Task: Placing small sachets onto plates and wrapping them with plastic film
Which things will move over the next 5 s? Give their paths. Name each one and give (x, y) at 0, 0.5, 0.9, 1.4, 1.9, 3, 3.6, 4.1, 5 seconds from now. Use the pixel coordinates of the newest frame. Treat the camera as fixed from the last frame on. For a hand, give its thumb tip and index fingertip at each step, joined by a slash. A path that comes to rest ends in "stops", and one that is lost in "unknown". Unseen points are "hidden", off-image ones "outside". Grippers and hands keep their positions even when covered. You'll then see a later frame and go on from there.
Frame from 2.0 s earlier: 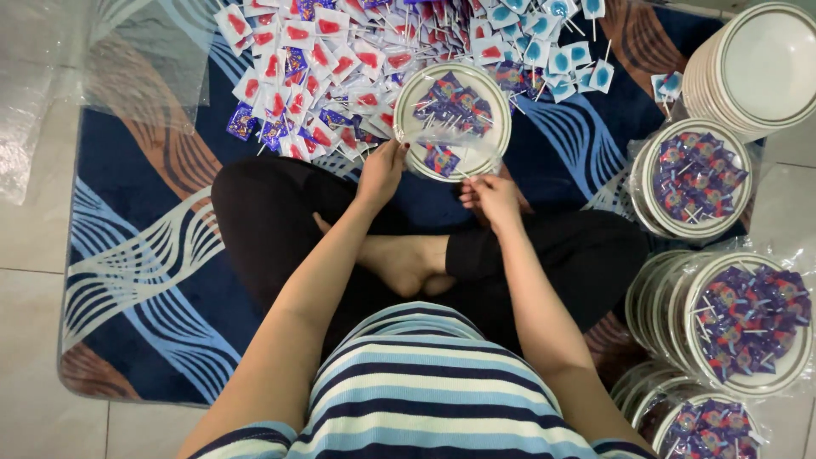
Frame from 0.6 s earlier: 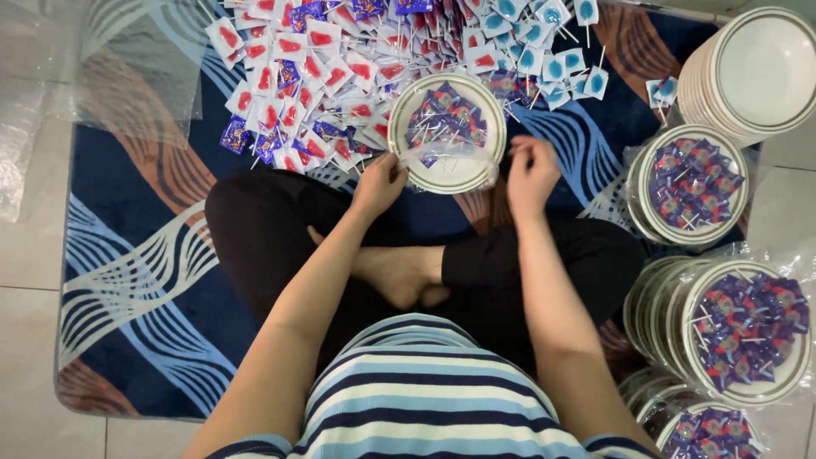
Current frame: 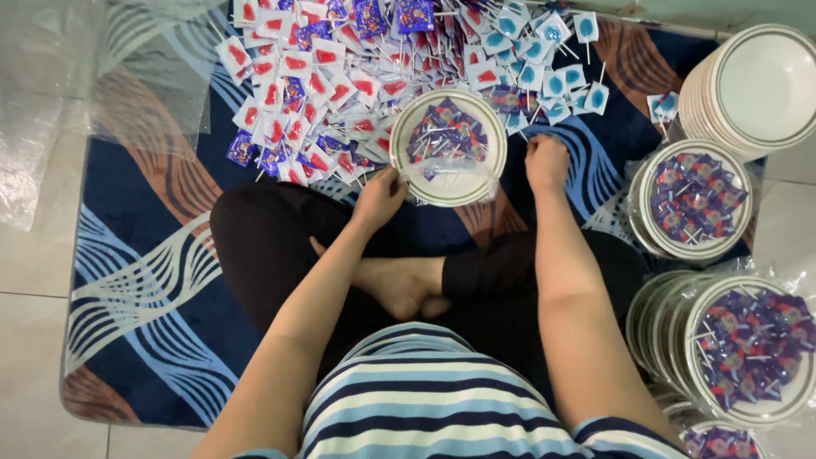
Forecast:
purple-wrapped lollipop: (533, 144) (481, 171) (443, 166) (428, 154) hidden hidden hidden hidden hidden
purple-wrapped lollipop: hidden hidden hidden hidden hidden (454, 199) (431, 153) hidden hidden
right hand: (532, 144)/(531, 142) (502, 202)/(497, 201) (460, 195)/(458, 195) (442, 178)/(446, 181) (539, 145)/(543, 134) (473, 223)/(472, 211) (439, 174)/(443, 176) (522, 154)/(523, 143) (539, 166)/(539, 168)

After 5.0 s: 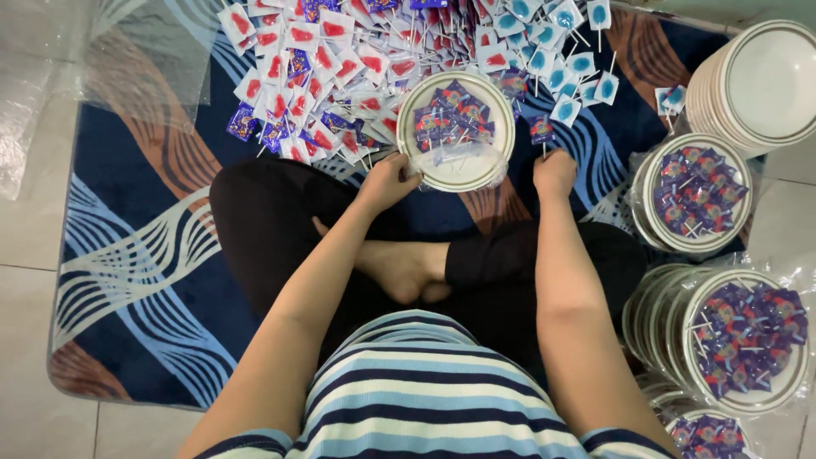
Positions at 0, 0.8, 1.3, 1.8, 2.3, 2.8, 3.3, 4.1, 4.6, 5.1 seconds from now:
purple-wrapped lollipop: (541, 130) (464, 146) (461, 143) hidden hidden hidden hidden hidden hidden hidden
blue lollipop in purple-backed sachet: (565, 111) (565, 111) (565, 111) (568, 108) (529, 149) (554, 126) (478, 153) (480, 132) hidden hidden
blue lollipop in purple-backed sachet: (589, 93) (589, 93) (589, 93) (589, 93) (589, 93) (589, 93) (589, 93) (589, 93) (589, 93) (589, 115)
blue lollipop in purple-backed sachet: hidden hidden hidden hidden hidden hidden hidden (567, 86) (567, 86) (570, 107)
right hand: (545, 157)/(545, 159) (459, 178)/(465, 176) (458, 173)/(464, 179) (541, 142)/(559, 110) (540, 160)/(545, 127) (551, 154)/(549, 155) (482, 182)/(482, 184) (470, 165)/(478, 166) (563, 134)/(577, 112) (560, 123)/(575, 114)

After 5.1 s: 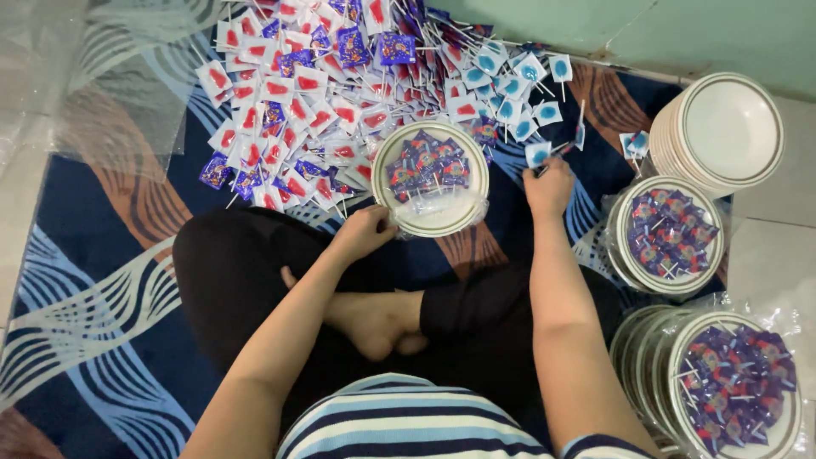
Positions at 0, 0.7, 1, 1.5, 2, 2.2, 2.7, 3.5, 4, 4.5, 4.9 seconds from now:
blue lollipop in purple-backed sachet: (556, 162) (440, 222) (430, 238) (442, 185) hidden hidden hidden hidden hidden hidden hidden
blue lollipop in purple-backed sachet: (538, 154) (528, 180) (528, 180) (528, 180) (528, 180) (531, 176) (511, 194) (458, 200) (433, 199) hidden hidden
right hand: (530, 169)/(544, 161) (459, 246)/(460, 235) (451, 256)/(450, 246) (444, 208)/(451, 211) (499, 210)/(488, 205) (536, 188)/(531, 167) (521, 206)/(523, 186) (463, 215)/(464, 200) (468, 213)/(462, 208) (512, 168)/(524, 133) (509, 162)/(511, 150)

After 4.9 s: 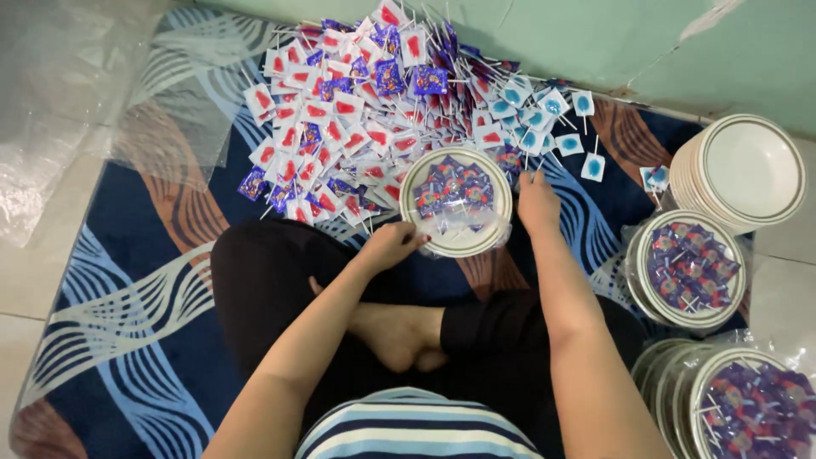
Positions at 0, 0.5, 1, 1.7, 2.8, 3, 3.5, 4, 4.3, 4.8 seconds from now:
purple-wrapped lollipop: (525, 176) (534, 227) (447, 231) (455, 228) (455, 228) (455, 228) (455, 228) hidden hidden hidden
blue lollipop in purple-backed sachet: (593, 167) (593, 167) (593, 167) (593, 167) (572, 206) (564, 220) (475, 268) (439, 230) (441, 227) hidden
right hand: (527, 190)/(529, 178) (547, 229)/(563, 226) (464, 237)/(458, 230) (498, 225)/(494, 219) (556, 213)/(575, 204) (561, 225)/(570, 224) (478, 260)/(475, 251) (444, 245)/(444, 225) (508, 214)/(500, 208) (515, 166)/(518, 155)

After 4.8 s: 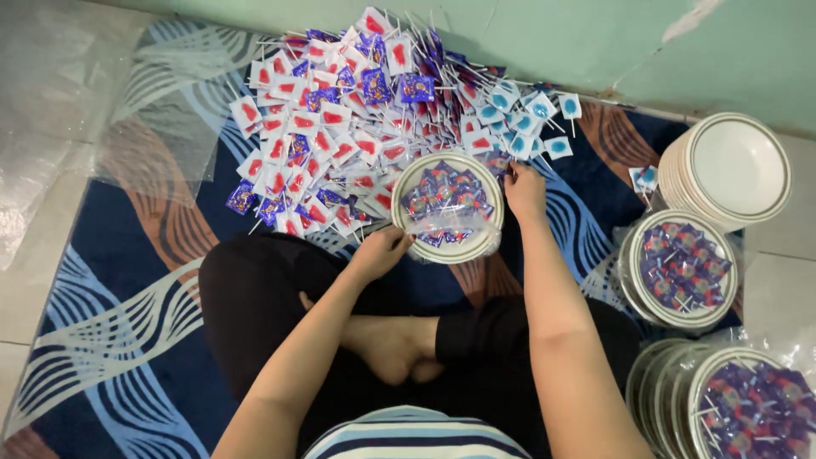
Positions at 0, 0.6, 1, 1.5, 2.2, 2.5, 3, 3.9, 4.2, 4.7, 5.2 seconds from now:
purple-wrapped lollipop: (505, 170) (497, 220) (458, 223) (451, 234) hidden hidden hidden hidden hidden hidden hidden
blue lollipop in purple-backed sachet: (558, 148) (558, 148) (558, 148) (558, 148) (558, 148) (568, 148) (558, 214) (451, 247) (463, 243) (471, 244) (471, 244)
purple-wrapped lollipop: hidden hidden hidden hidden hidden hidden hidden (500, 166) (500, 166) (500, 166) (532, 194)
right hand: (507, 172)/(510, 161) (514, 247)/(515, 236) (475, 248)/(475, 237) (482, 241)/(476, 232) (541, 178)/(554, 152) (556, 176)/(561, 143) (555, 213)/(556, 210) (465, 257)/(466, 232) (459, 257)/(466, 232) (521, 190)/(514, 176) (536, 204)/(535, 189)

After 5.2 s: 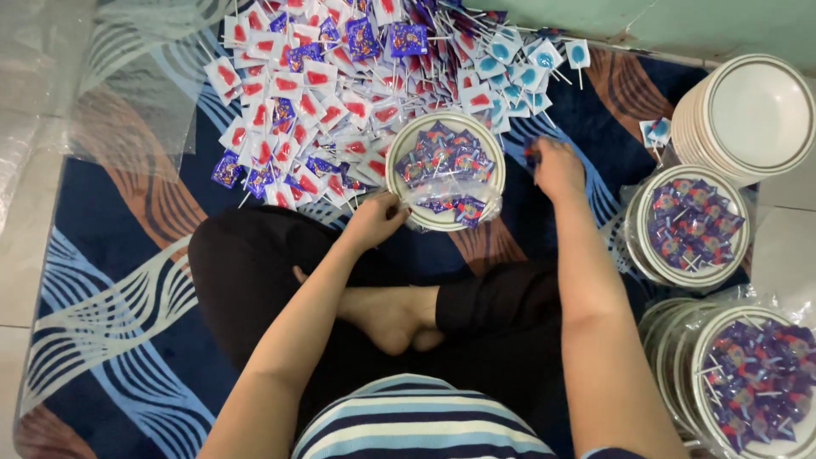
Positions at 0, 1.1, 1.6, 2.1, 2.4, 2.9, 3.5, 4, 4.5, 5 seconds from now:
purple-wrapped lollipop: (533, 153) (457, 208) (461, 210) (461, 210) (461, 210) (461, 210) hidden hidden hidden hidden
blue lollipop in purple-backed sachet: hidden hidden hidden hidden (503, 115) (548, 176) (468, 236) (440, 225) (450, 208) (464, 209)
right hand: (537, 163)/(536, 147) (468, 222)/(466, 215) (488, 202)/(484, 200) (510, 138)/(498, 125) (507, 138)/(494, 120) (550, 189)/(556, 174) (470, 234)/(471, 220) (441, 231)/(441, 222) (448, 216)/(458, 195) (519, 151)/(521, 123)

